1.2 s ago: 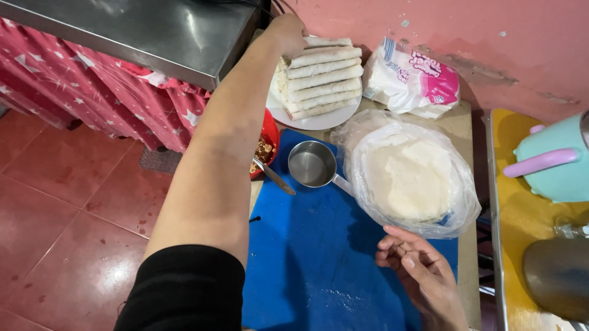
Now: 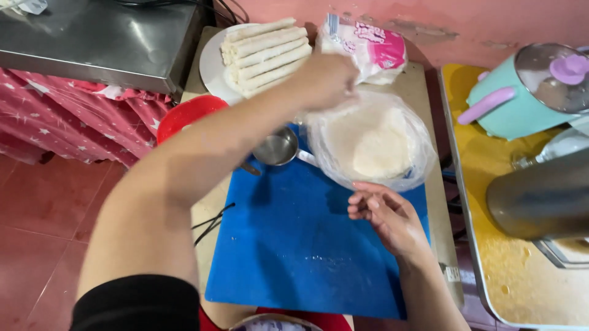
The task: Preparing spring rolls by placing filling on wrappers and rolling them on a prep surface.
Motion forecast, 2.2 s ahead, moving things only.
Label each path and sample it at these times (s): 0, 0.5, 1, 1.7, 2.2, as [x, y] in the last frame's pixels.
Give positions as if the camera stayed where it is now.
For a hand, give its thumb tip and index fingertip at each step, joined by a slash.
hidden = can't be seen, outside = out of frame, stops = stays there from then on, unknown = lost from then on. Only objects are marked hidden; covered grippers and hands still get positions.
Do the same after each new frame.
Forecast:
thin round spring roll wrapper: [366, 141] [377, 143] [398, 228] [362, 246] [346, 251]
left hand: [344, 95]/[346, 83] [368, 81]/[369, 84] [430, 160]/[430, 150] [293, 197]/[300, 166] [277, 220]/[295, 199]
right hand: [370, 201]/[356, 185] [377, 191]/[362, 179] [394, 187]/[412, 156] [382, 191]/[368, 186] [362, 207]/[355, 178]

